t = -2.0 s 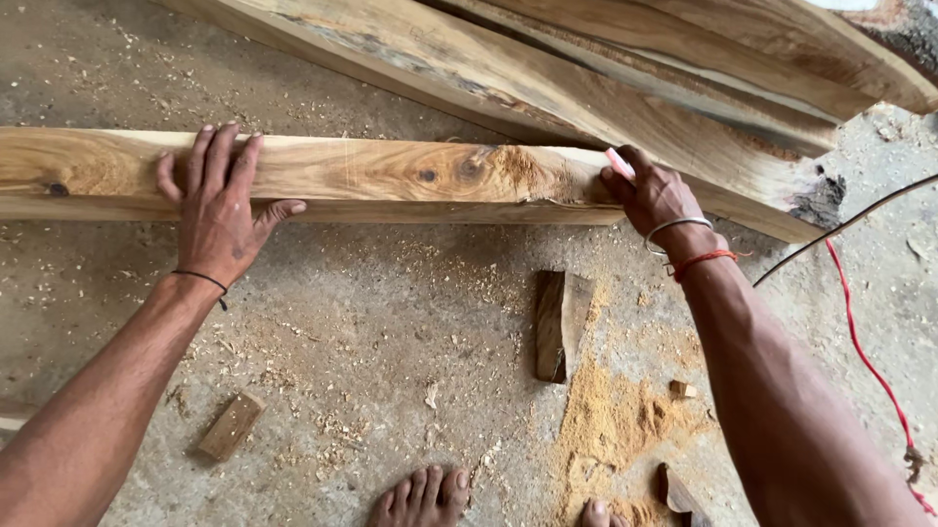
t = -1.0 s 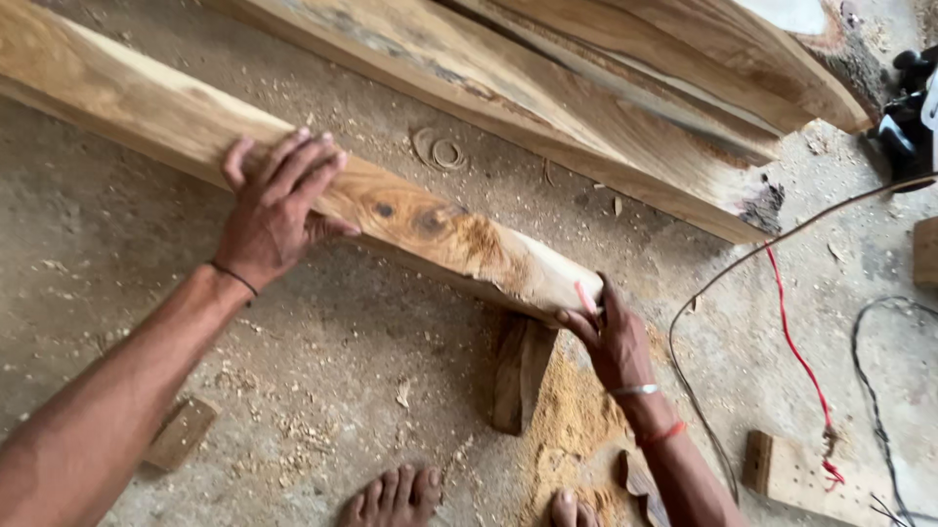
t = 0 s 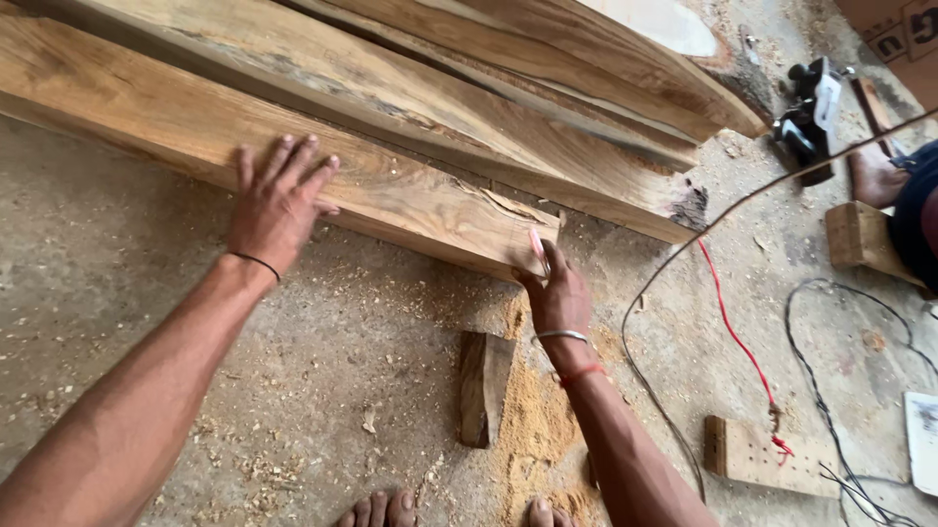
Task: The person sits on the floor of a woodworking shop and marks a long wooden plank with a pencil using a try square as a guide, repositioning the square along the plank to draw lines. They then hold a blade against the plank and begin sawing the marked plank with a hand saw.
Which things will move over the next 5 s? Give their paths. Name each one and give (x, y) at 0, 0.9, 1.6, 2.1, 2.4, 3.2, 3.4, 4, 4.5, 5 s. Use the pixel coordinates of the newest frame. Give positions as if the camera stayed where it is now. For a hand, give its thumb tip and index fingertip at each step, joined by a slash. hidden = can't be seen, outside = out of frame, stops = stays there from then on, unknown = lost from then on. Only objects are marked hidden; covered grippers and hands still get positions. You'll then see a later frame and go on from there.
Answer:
squared brown wooden beam with cracked end: (264, 154) (281, 139) (90, 97) stops
long pale plank with dark bark end: (374, 91) (374, 91) (374, 91) (403, 112) (406, 124) (336, 99) (364, 94) (423, 110) (394, 122) (386, 118)
pink pen: (538, 249) (627, 390) (645, 491) stops
left hand: (334, 209)/(334, 159) (355, 239)/(334, 204) (536, 126)/(516, 74) (515, 203)/(524, 114) (564, 219)/(570, 137) (586, 228)/(613, 150) (595, 214)/(624, 130) (612, 233)/(644, 145) (582, 261)/(601, 187) (577, 263)/(594, 189)
right hand: (518, 271)/(542, 248) (619, 399)/(620, 409) (596, 311)/(605, 281) (660, 232)/(702, 234) (686, 227)/(681, 239) (681, 242)/(683, 238) (721, 231)/(705, 231) (807, 278)/(761, 264) (767, 308)/(717, 300) (752, 291)/(727, 288)

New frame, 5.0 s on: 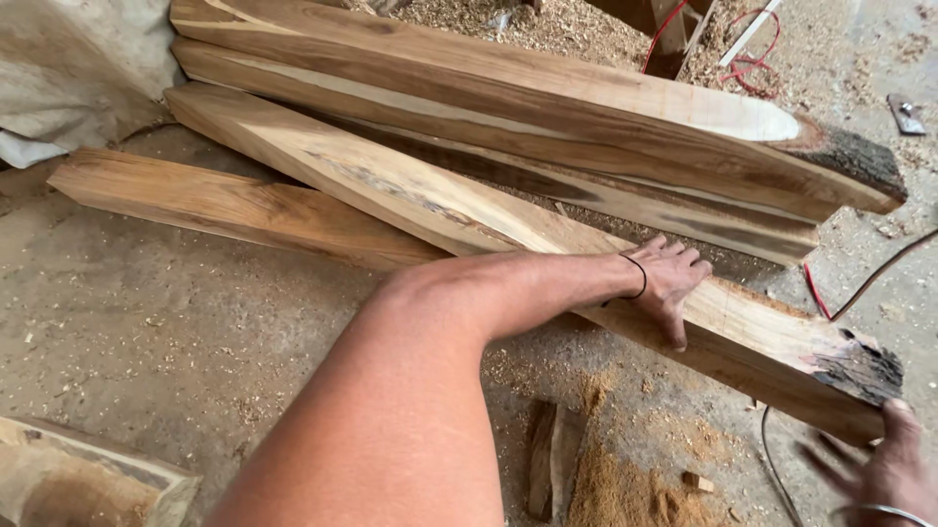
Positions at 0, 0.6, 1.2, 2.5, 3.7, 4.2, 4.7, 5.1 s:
long pale plank with dark bark end: (491, 220) (492, 231) (488, 241) (455, 337) (457, 337) (473, 370) (398, 309) (403, 310)
left hand: (672, 351)/(694, 276) (682, 361)/(704, 269) (670, 368)/(698, 282) (434, 344)/(457, 301) (482, 379)/(489, 314) (420, 397)/(425, 333) (391, 369)/(433, 299) (438, 342)/(456, 272)
right hand: (918, 404)/(895, 399) (769, 322)/(789, 296) (763, 336)/(772, 312) (745, 399)/(762, 388) (878, 428)/(843, 445) outside/(904, 481) (698, 440)/(706, 437) (626, 421)/(647, 412)

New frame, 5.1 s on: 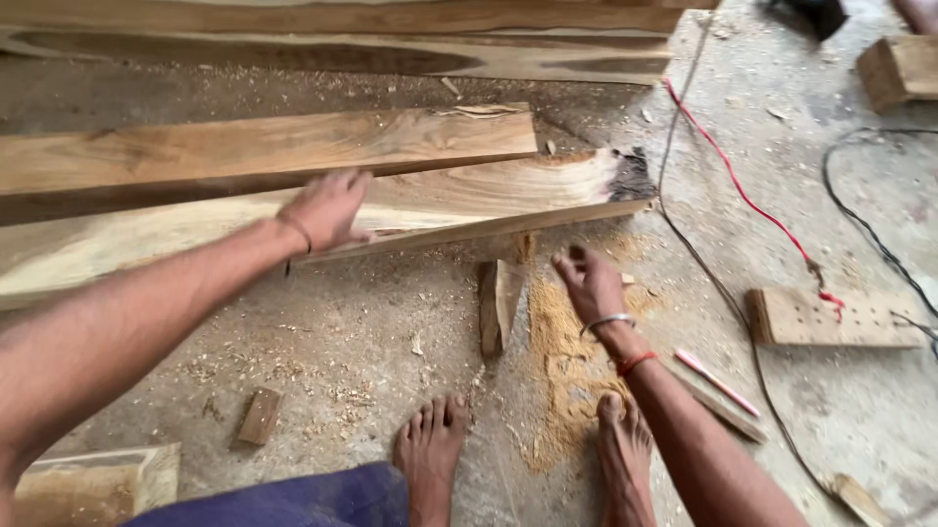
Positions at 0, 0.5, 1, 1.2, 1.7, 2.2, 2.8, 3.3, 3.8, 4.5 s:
long pale plank with dark bark end: (322, 222) (373, 224) (399, 217) (389, 259) (361, 281) (352, 285) (372, 308) (357, 300) (371, 311) (371, 311)
dark wooden try square / marking gauge: (718, 405) (718, 405) (718, 405) (718, 405) (718, 405) (718, 405) (718, 405) (706, 408) (684, 307) (551, 290)
left hand: (370, 246)/(363, 174) (411, 276)/(412, 173) (397, 277)/(401, 180) (384, 309)/(395, 227) (405, 279)/(396, 231) (296, 234)/(267, 271) (277, 269)/(257, 281) (287, 259)/(276, 263) (580, 297)/(589, 303) (543, 264)/(556, 264)
right hand: (556, 256)/(571, 245) (638, 182)/(654, 196) (664, 182)/(670, 185) (720, 211)/(721, 239) (701, 275)/(715, 271) (618, 306)/(704, 278) (665, 285)/(703, 260) (668, 378)/(678, 378) (713, 297)/(705, 277) (563, 338)/(574, 333)

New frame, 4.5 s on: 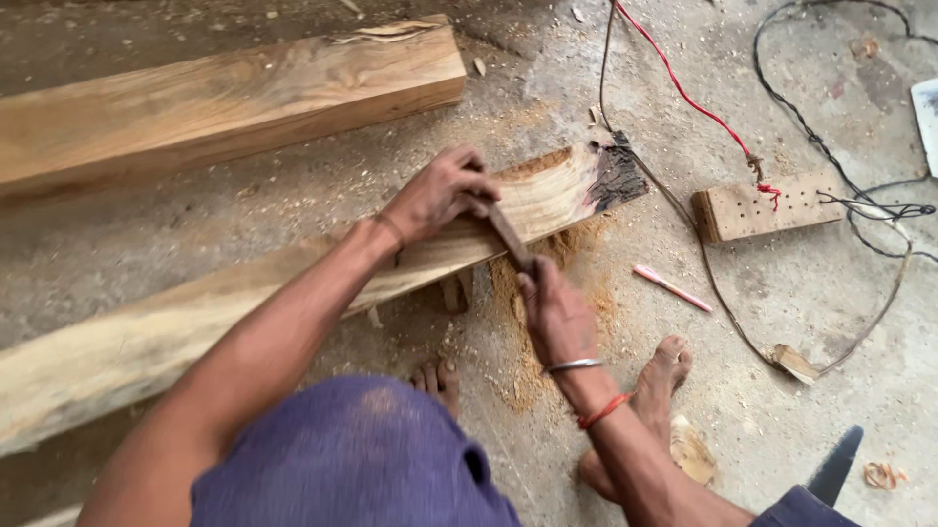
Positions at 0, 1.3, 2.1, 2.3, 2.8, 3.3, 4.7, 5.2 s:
dark wooden try square / marking gauge: (506, 234) (528, 210) (451, 243) (511, 209) (472, 229) (491, 219) (482, 228) (556, 196)
left hand: (490, 201)/(502, 198) (530, 153)/(536, 170) (445, 204)/(448, 209) (526, 167)/(516, 182) (459, 197)/(465, 201) (493, 178)/(486, 192) (477, 183)/(483, 186) (560, 146)/(560, 155)
right hand: (523, 276)/(532, 268) (562, 265)/(566, 255) (480, 310)/(488, 278) (551, 278)/(549, 257) (502, 308)/(508, 279) (518, 288)/(521, 258) (515, 282)/(514, 271) (579, 254)/(582, 247)

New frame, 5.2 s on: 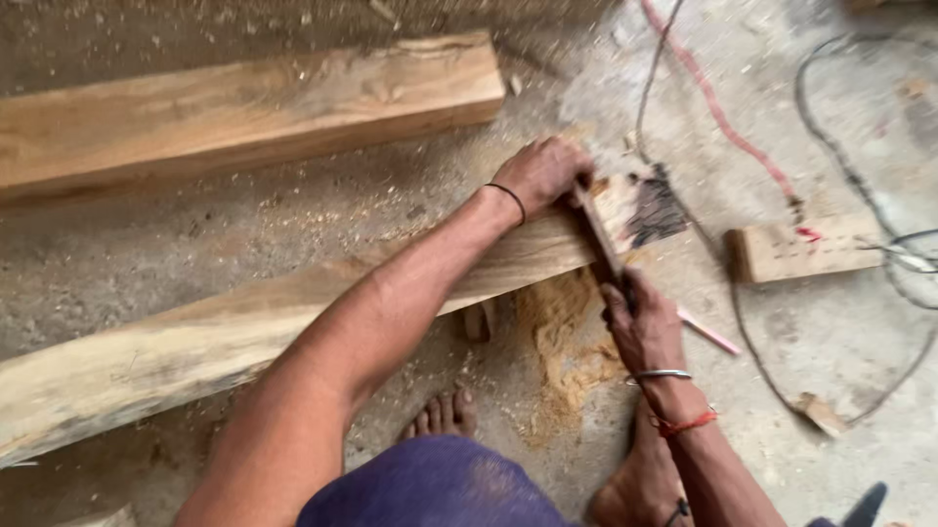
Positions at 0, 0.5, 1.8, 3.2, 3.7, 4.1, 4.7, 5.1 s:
long pale plank with dark bark end: (322, 315) (322, 315) (317, 302) (340, 307) (334, 293) (316, 291) (322, 320) (311, 338)
dark wooden try square / marking gauge: (598, 234) (539, 248) (689, 144) (706, 133) (689, 111) (680, 112) (739, 176) (722, 170)
left hand: (596, 174)/(594, 183) (543, 190)/(546, 199) (386, 264)/(362, 264) (433, 322)/(379, 247) (398, 315)/(333, 247) (402, 301)/(329, 238) (406, 352)/(369, 313) (416, 373)/(384, 323)
right hand: (607, 285)/(610, 279) (561, 302)/(562, 290) (656, 172)/(662, 182) (680, 189)/(681, 182) (667, 167)/(672, 159) (660, 168)/(666, 162) (706, 210)/(697, 221) (691, 214)/(696, 211)

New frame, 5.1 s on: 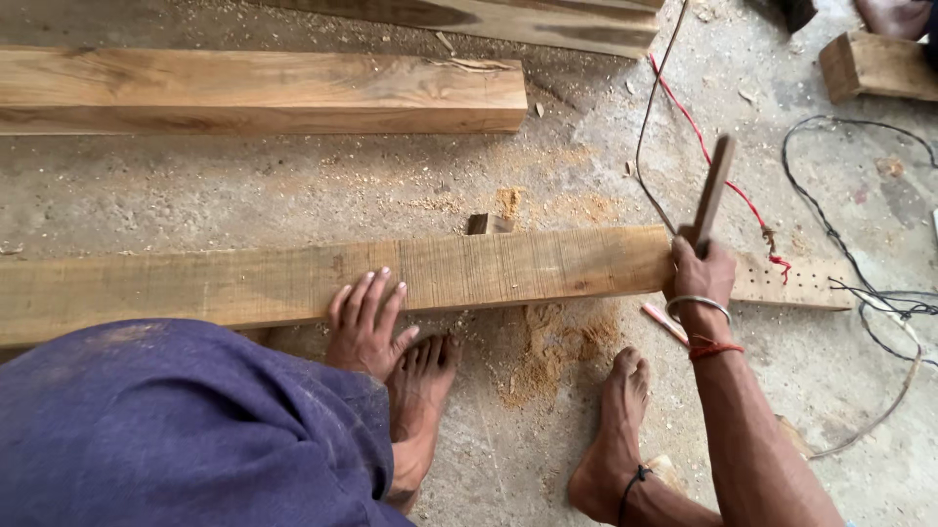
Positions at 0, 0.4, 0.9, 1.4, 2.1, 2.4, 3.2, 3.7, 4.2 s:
long pale plank with dark bark end: (337, 283) (406, 306) stops
dark wooden try square / marking gauge: (708, 202) (649, 124) (599, 213) (525, 287) (495, 301) (535, 297) (479, 297) (477, 296) (506, 292)
left hand: (419, 330)/(399, 281) (541, 137)/(555, 150) (542, 197)/(532, 192) (513, 246)/(512, 246) (502, 254)/(498, 257) (530, 249)/(522, 251) (475, 252)/(473, 259) (482, 247)/(478, 258) (503, 244)/(496, 247)
right hand: (679, 237)/(685, 237) (601, 175)/(589, 147) (625, 227)/(597, 210) (528, 351)/(545, 328) (511, 356)/(526, 348) (533, 355)/(547, 349) (485, 357)/(497, 354) (479, 350)/(491, 348) (521, 351)/(526, 334)

